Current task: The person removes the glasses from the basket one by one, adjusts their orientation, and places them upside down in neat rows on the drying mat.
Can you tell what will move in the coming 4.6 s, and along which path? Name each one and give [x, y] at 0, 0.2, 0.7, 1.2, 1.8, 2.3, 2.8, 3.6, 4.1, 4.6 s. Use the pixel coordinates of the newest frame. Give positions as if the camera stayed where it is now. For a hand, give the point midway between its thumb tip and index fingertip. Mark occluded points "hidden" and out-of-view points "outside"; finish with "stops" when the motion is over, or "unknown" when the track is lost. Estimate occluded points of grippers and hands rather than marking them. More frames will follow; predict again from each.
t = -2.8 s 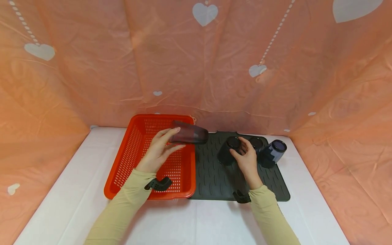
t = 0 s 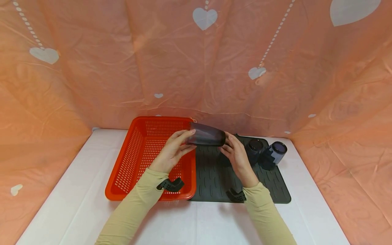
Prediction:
dark translucent drinking glass: [207, 135] [208, 136] [208, 138] [209, 139] [212, 138] [215, 138] [215, 137] [219, 139] [219, 142] [216, 143]
left hand: [189, 132] [189, 133] [190, 134] [191, 135] [191, 136] [192, 138] [192, 138] [173, 133] [159, 131] [154, 131]
right hand: [224, 133] [223, 134] [217, 137] [218, 139] [222, 135] [228, 132] [228, 131] [230, 131] [226, 133] [220, 135]

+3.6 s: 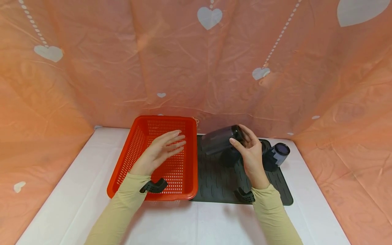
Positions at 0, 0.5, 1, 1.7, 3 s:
dark translucent drinking glass: [222, 140] [221, 142] [219, 143] [214, 147] [211, 151]
left hand: [176, 133] [161, 130] [156, 131] stops
right hand: [233, 132] [229, 133] [222, 135] [213, 140] [209, 144]

